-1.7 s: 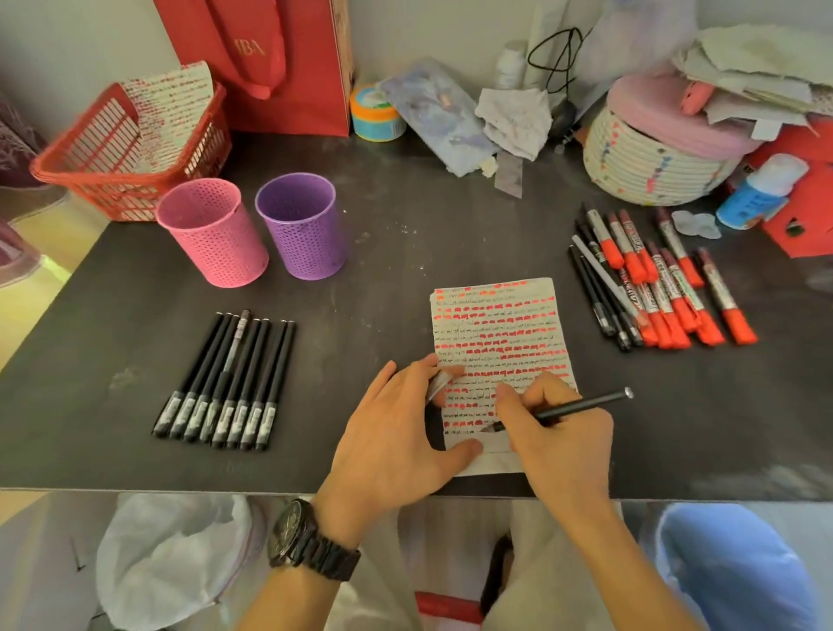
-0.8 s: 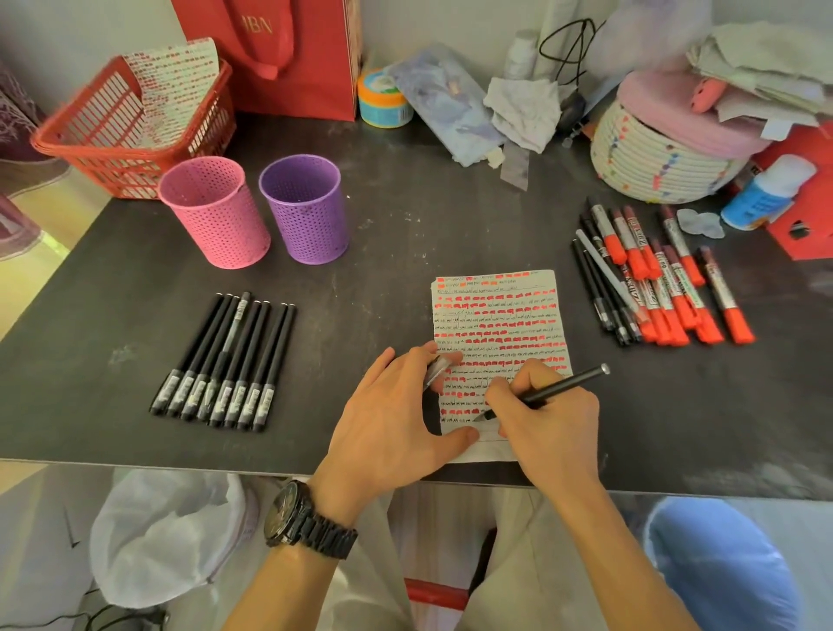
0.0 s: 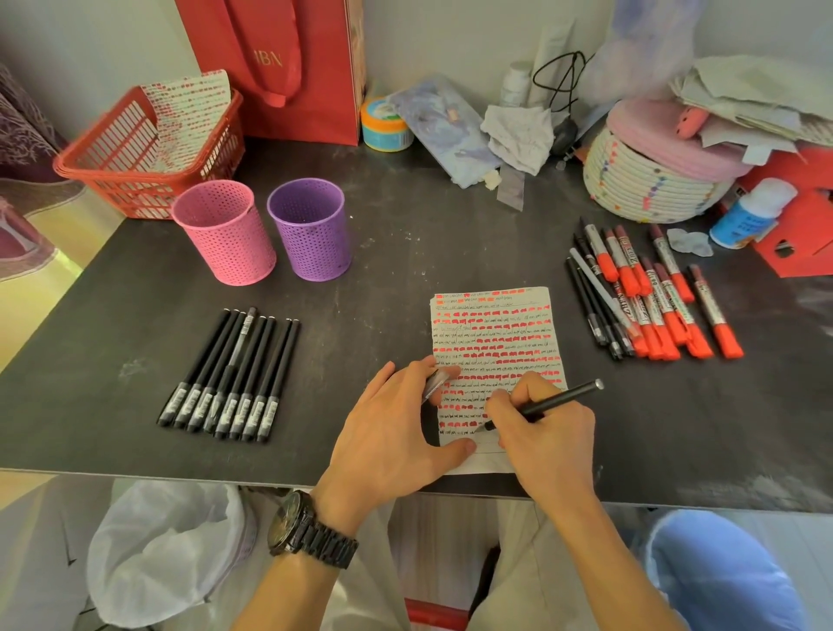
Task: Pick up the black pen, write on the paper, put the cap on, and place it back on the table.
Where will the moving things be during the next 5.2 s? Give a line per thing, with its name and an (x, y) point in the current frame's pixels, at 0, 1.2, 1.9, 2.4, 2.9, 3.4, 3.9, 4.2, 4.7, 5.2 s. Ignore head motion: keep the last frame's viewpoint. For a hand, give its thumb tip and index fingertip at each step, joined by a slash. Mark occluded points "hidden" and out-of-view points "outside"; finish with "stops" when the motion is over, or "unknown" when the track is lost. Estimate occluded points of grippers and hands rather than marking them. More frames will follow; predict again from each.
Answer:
black pen: (541, 406) (557, 394) (531, 398) (515, 398) (492, 390) (120, 342) (194, 357) (180, 371) stops
left hand: (476, 439)/(451, 362) (443, 386)/(450, 361) (447, 394)/(458, 370) (449, 402)/(460, 384) (424, 389)/(437, 368) (98, 392)/(96, 390) (157, 387)/(159, 391) (158, 388)/(149, 391) (416, 382)/(410, 348) (447, 379)/(448, 342)
right hand: (494, 393)/(506, 419) (535, 377)/(521, 379) (500, 391)/(496, 382) (482, 397)/(479, 379) (468, 407)/(463, 393) (442, 425)/(461, 391) (444, 426)/(460, 396) (444, 428)/(459, 397) (455, 411)/(452, 379) (564, 331)/(558, 320)

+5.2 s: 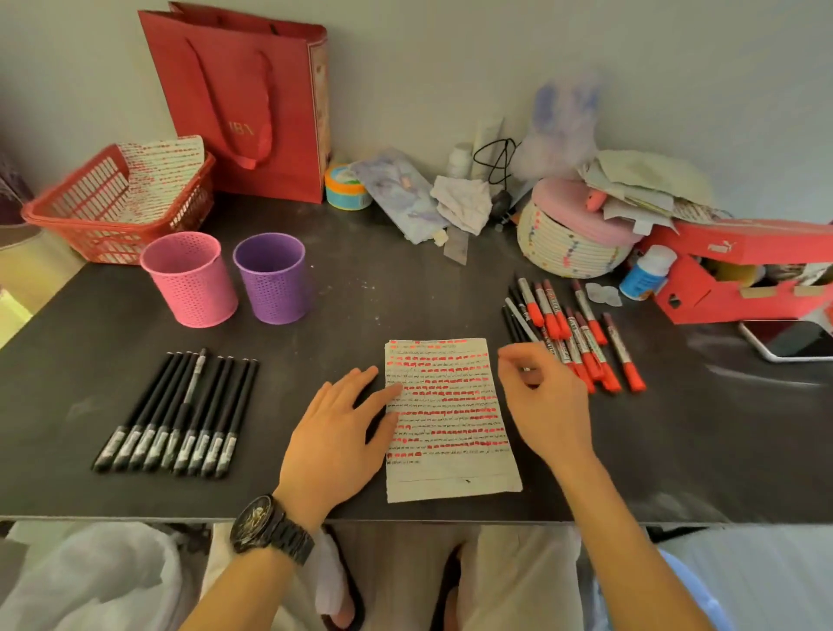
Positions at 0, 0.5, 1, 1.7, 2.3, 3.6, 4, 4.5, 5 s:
black pen: (512, 328) (512, 328) (519, 356) (464, 495) (577, 448) (470, 428) (470, 428) (471, 428) (480, 422)
left hand: (394, 412)/(397, 379) (391, 409)/(395, 375) (386, 405)/(393, 371) (425, 509)/(438, 487) (314, 444)/(314, 470) (420, 469)/(401, 413) stops
right hand: (494, 367)/(489, 357) (503, 350)/(520, 357) (502, 375)/(490, 376) (430, 490)/(422, 484) (546, 430)/(532, 441) (425, 428)/(438, 446) (427, 427)/(438, 445) (429, 426)/(441, 446) (436, 413)/(446, 434)

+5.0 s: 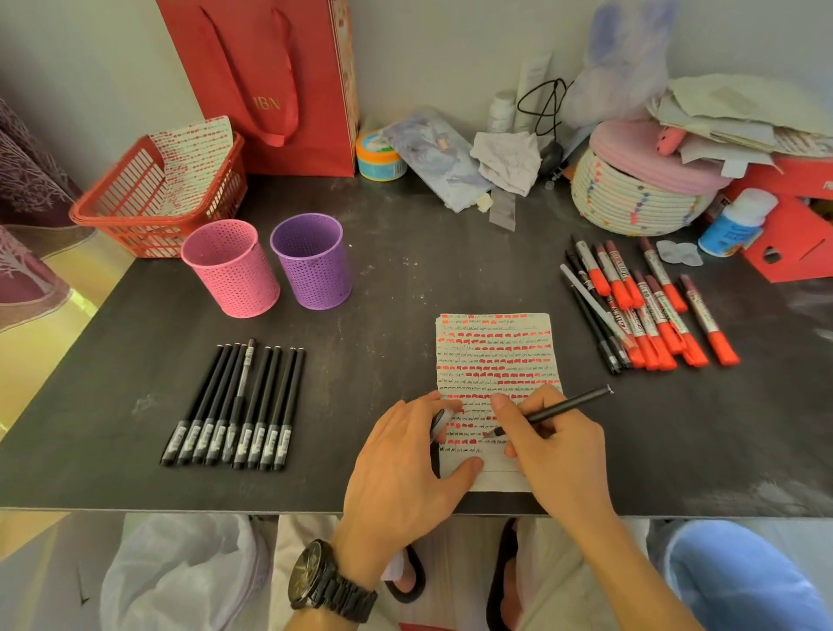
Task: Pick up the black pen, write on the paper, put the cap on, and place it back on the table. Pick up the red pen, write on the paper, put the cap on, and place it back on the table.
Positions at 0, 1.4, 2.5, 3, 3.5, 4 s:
black pen: (549, 412) (520, 419) (190, 393) (182, 404) stops
left hand: (481, 459)/(456, 401) (460, 438)/(468, 419) (154, 435)/(157, 433) (263, 428)/(259, 411) (462, 396)/(468, 360) (460, 392)/(462, 355)
right hand: (495, 401)/(508, 423) (489, 420)/(483, 415) (464, 441)/(476, 416) (458, 449)/(467, 425) (476, 413)/(478, 404) (608, 328)/(625, 307)

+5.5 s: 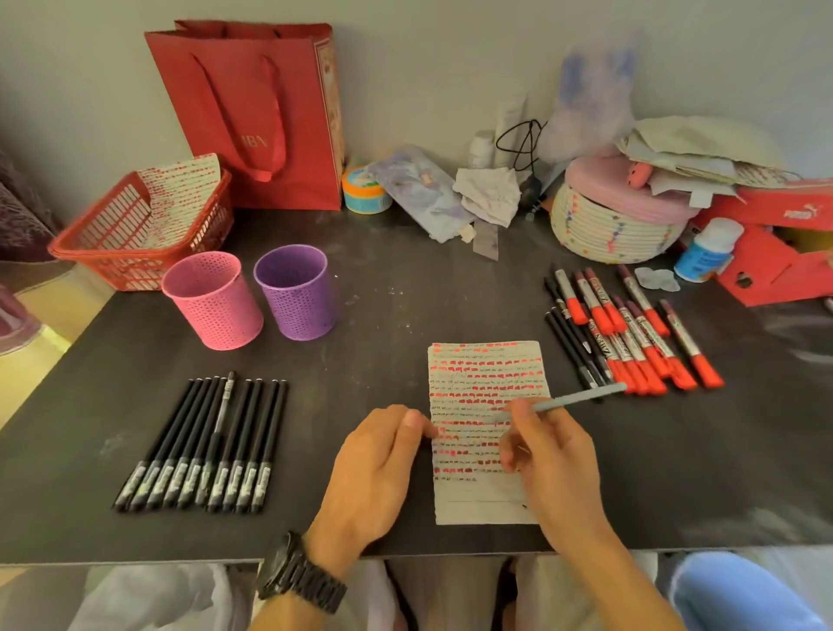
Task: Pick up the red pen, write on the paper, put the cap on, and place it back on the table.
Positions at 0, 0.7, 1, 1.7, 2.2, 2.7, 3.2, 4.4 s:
light grey pen with red tip: (562, 401) (564, 433) (558, 432) (553, 432) (578, 444) (551, 443) (522, 437) (684, 436)
left hand: (421, 417)/(440, 436) (451, 454)/(443, 418) (452, 454)/(442, 422) (456, 454)/(443, 423) (440, 427)/(450, 417) (453, 443)/(454, 423) (453, 445)/(458, 426) (452, 438)/(466, 418)
right hand: (512, 395)/(498, 409) (495, 429)/(505, 456) (490, 434)/(505, 465) (493, 432)/(507, 460) (537, 417)/(521, 421) (522, 428)/(513, 433) (517, 415)/(514, 431) (688, 484)/(678, 454)

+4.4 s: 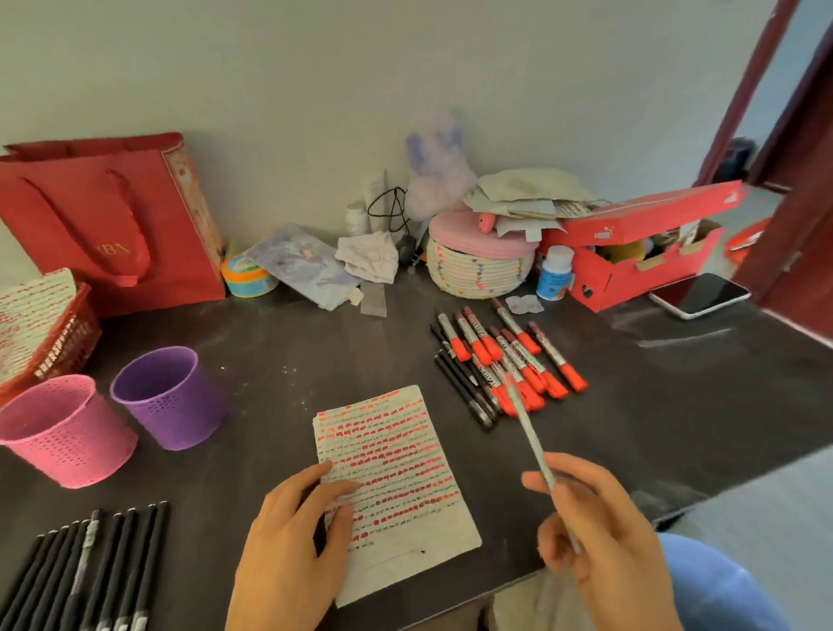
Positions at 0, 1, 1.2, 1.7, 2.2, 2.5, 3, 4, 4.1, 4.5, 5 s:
light grey pen with red tip: (536, 449) outside hidden hidden hidden hidden hidden hidden hidden hidden hidden
black pen: (462, 392) (462, 392) (462, 392) (462, 392) (462, 392) (462, 392) (462, 392) (438, 539) (437, 558) (458, 548) (499, 465)
left hand: (356, 510)/(365, 485) (737, 475)/(735, 436) (731, 475)/(729, 436) (732, 474)/(729, 437) (622, 462)/(638, 433) (382, 490)/(385, 452) (332, 526)/(331, 477) (379, 610)/(376, 542) (382, 614)/(385, 552) (402, 591)/(392, 581) (342, 528)/(327, 531)
right hand: (558, 491)/(542, 466) outside outside outside (782, 547)/(784, 534) (561, 433)/(562, 415) (459, 408)/(471, 396) (396, 590)/(390, 562) (391, 604)/(382, 571) (415, 565)/(404, 559) (474, 447)/(474, 485)

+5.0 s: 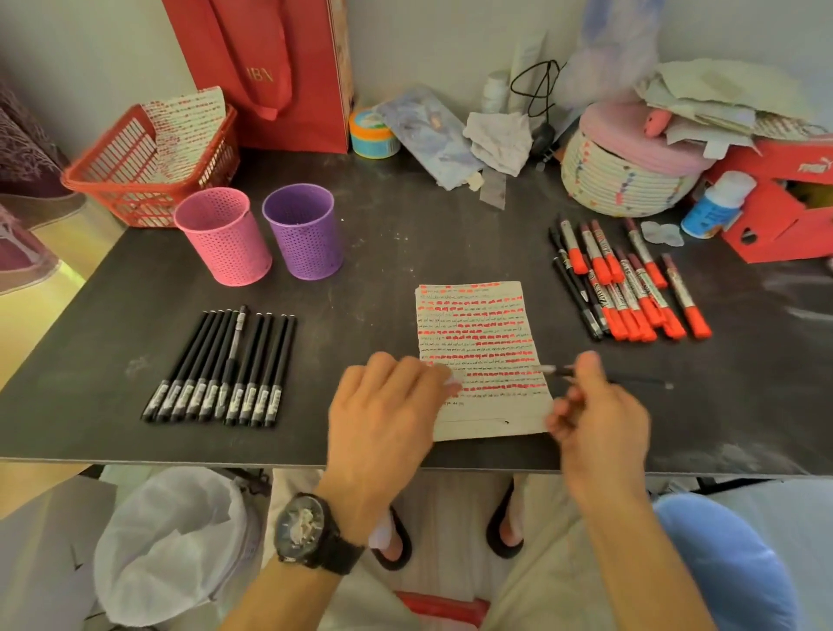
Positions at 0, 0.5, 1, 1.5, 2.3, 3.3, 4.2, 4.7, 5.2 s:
black pen: (601, 376) (548, 349) (535, 370) (531, 370) (533, 371) (555, 362) (536, 367) (525, 369) (510, 376)
left hand: (447, 378)/(431, 377) (466, 413)/(446, 365) (464, 412)/(439, 362) (465, 411)/(439, 362) (466, 412)/(442, 362) (427, 363)/(449, 369) (438, 378)/(441, 371) (435, 373)/(443, 374) (440, 379)/(448, 396)
right hand: (584, 352)/(574, 384) (509, 331)/(502, 352) (486, 359)/(495, 380) (484, 359)/(492, 379) (487, 361)/(495, 380) (542, 341)/(515, 353) (530, 350)/(514, 354) (511, 351)/(505, 359) (490, 369)/(483, 369)

